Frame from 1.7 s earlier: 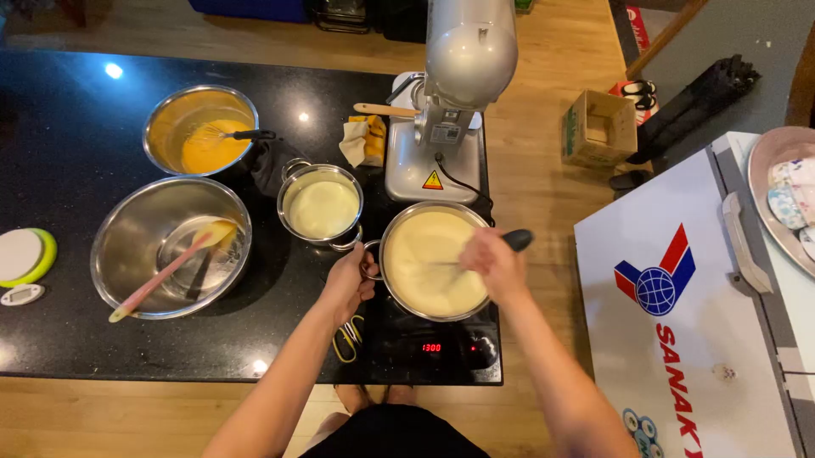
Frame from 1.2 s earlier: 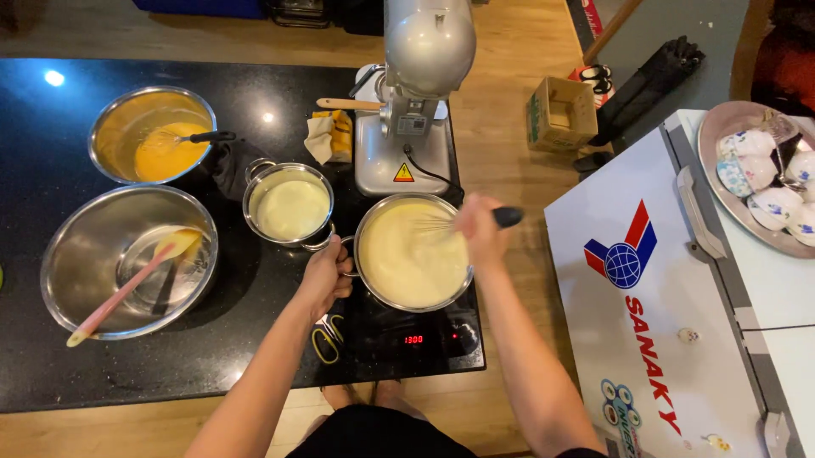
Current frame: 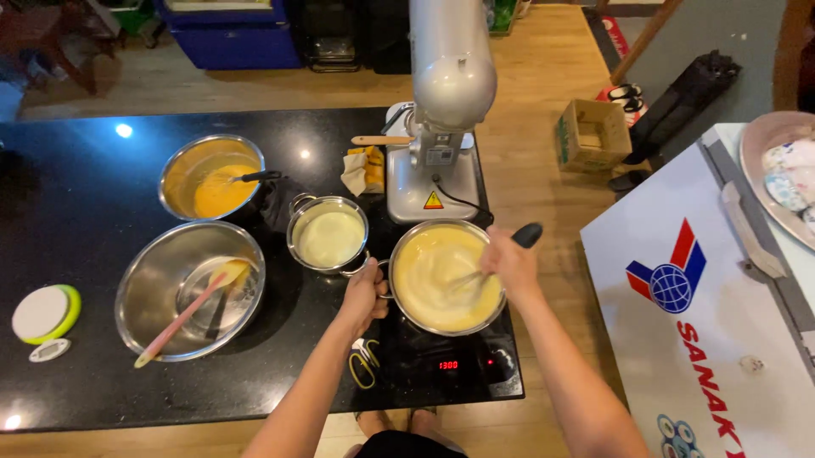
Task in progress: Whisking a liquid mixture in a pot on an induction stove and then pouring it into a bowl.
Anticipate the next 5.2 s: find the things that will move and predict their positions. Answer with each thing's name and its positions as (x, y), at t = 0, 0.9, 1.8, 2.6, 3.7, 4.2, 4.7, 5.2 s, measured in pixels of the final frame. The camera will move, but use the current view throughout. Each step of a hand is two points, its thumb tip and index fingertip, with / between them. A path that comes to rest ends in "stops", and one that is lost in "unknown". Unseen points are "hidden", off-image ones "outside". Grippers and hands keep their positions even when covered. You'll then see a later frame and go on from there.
wire whisk with black handle: (490, 267) (497, 249) (497, 247) (474, 266) (493, 256) (493, 261) (486, 265) (480, 264)
right hand: (491, 233)/(492, 244) (504, 218)/(502, 232) (493, 217)/(491, 229) (466, 236)/(469, 241) (499, 212)/(503, 242) (492, 222)/(494, 231) (488, 226)/(493, 241) (473, 231)/(484, 251)

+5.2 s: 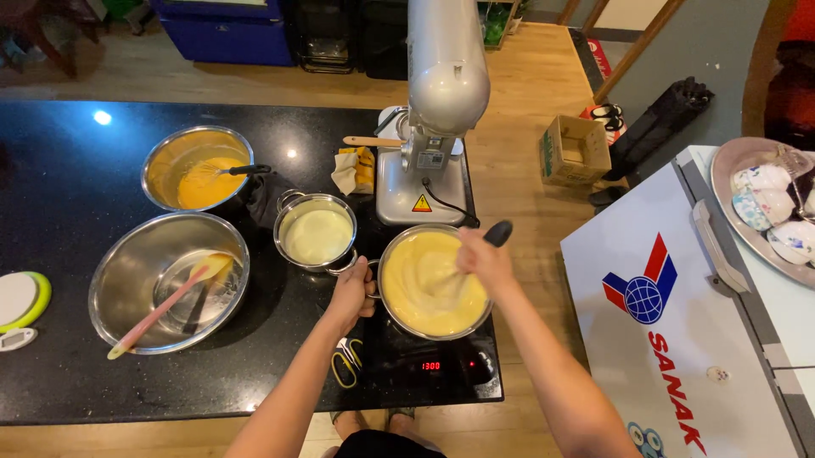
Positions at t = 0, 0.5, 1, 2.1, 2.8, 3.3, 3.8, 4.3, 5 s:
wire whisk with black handle: (465, 265) (460, 262) (459, 264) (469, 268) (458, 264) (461, 263) (463, 259) (468, 253) (482, 268)
right hand: (459, 232)/(469, 253) (457, 233)/(465, 254) (455, 231)/(466, 260) (465, 236)/(466, 239) (458, 233)/(470, 266) (461, 233)/(466, 255) (461, 232)/(461, 246) (477, 233)/(472, 230) (488, 229)/(491, 237)

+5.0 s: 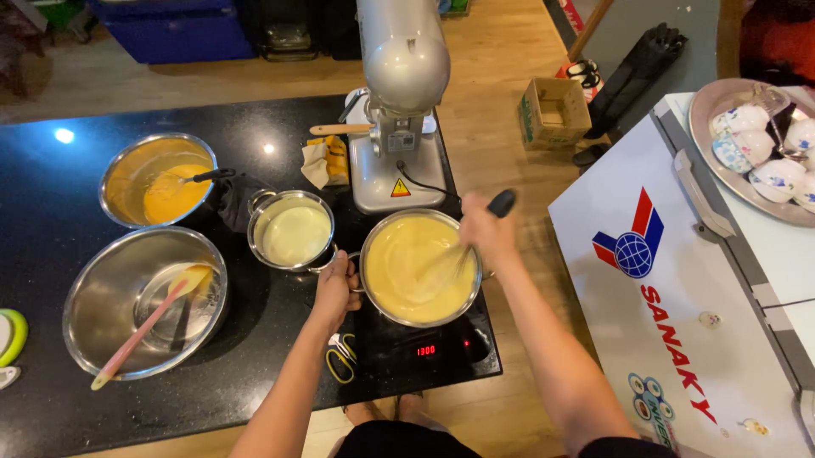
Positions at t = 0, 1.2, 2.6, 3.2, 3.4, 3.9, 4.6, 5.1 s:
wire whisk with black handle: (465, 244) (472, 237) (464, 252) (471, 232) (452, 246) (447, 241) (447, 226) (457, 224)
right hand: (466, 204)/(469, 211) (491, 200)/(489, 204) (463, 211)/(470, 234) (475, 191)/(479, 222) (451, 209)/(456, 223) (439, 207)/(446, 221) (455, 198)/(456, 207) (462, 188)/(463, 215)

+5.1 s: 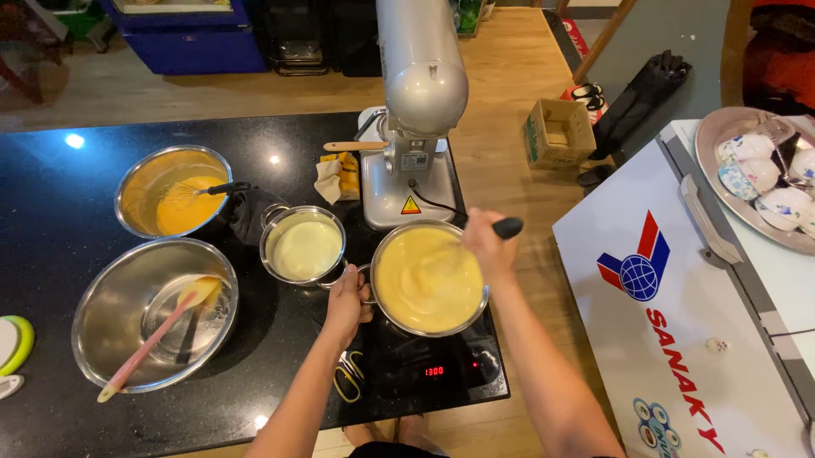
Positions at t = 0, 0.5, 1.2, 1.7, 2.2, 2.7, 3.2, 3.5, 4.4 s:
wire whisk with black handle: (469, 246) (479, 247) (463, 262) (454, 259) (452, 255) (464, 248) (474, 249) (475, 248) (453, 260)
right hand: (474, 211)/(475, 237) (480, 208)/(490, 236) (455, 231)/(456, 238) (448, 229)/(463, 256) (456, 227)/(458, 247) (473, 218)/(474, 232) (481, 215)/(483, 244) (471, 221)/(471, 233) (450, 227)/(459, 253)

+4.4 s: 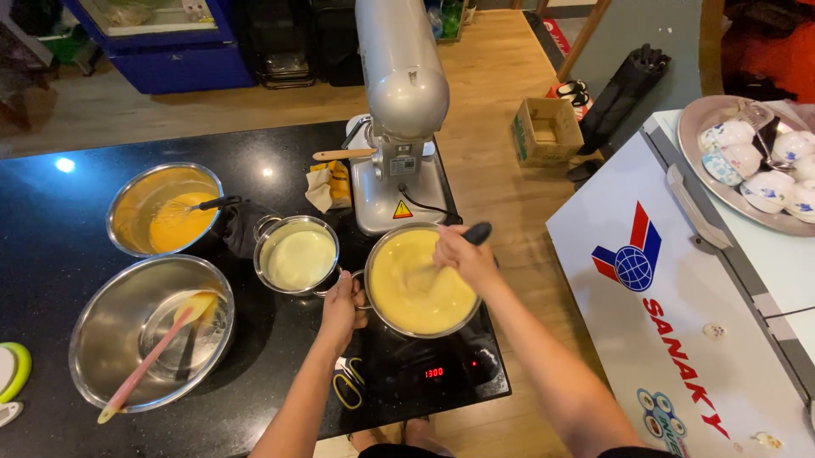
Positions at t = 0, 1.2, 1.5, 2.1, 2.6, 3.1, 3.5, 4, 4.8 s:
wire whisk with black handle: (443, 260) (445, 264) (446, 262) (444, 262) (446, 255) (458, 247) (448, 265) (445, 263) (441, 256)
right hand: (439, 228)/(449, 252) (456, 221)/(460, 252) (452, 226)/(457, 252) (437, 239)/(454, 259) (450, 233)/(450, 238) (458, 221)/(466, 237) (437, 241)/(445, 241) (440, 243)/(456, 257) (441, 237)/(451, 255)

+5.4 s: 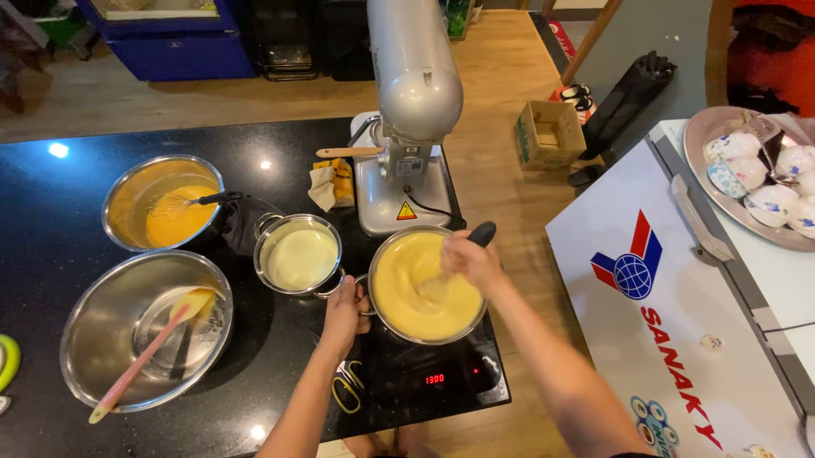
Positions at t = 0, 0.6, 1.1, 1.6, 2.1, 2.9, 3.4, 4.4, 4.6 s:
wire whisk with black handle: (452, 266) (458, 268) (452, 257) (469, 245) (477, 252) (460, 259) (467, 242) (461, 266) (465, 256)
left hand: (349, 275)/(360, 294) (349, 276)/(360, 294) (356, 300)/(374, 319) (447, 373)/(450, 403) (388, 242)/(384, 254) (405, 216)/(408, 221) (362, 259)/(365, 263) (355, 264)/(360, 281) (358, 268)/(362, 288)
right hand: (443, 246)/(462, 259) (455, 241)/(458, 245) (452, 234)/(458, 253) (472, 217)/(482, 243) (473, 225)/(480, 236) (450, 239)/(466, 259) (471, 221)/(483, 231) (456, 239)/(473, 254) (472, 229)/(479, 239)

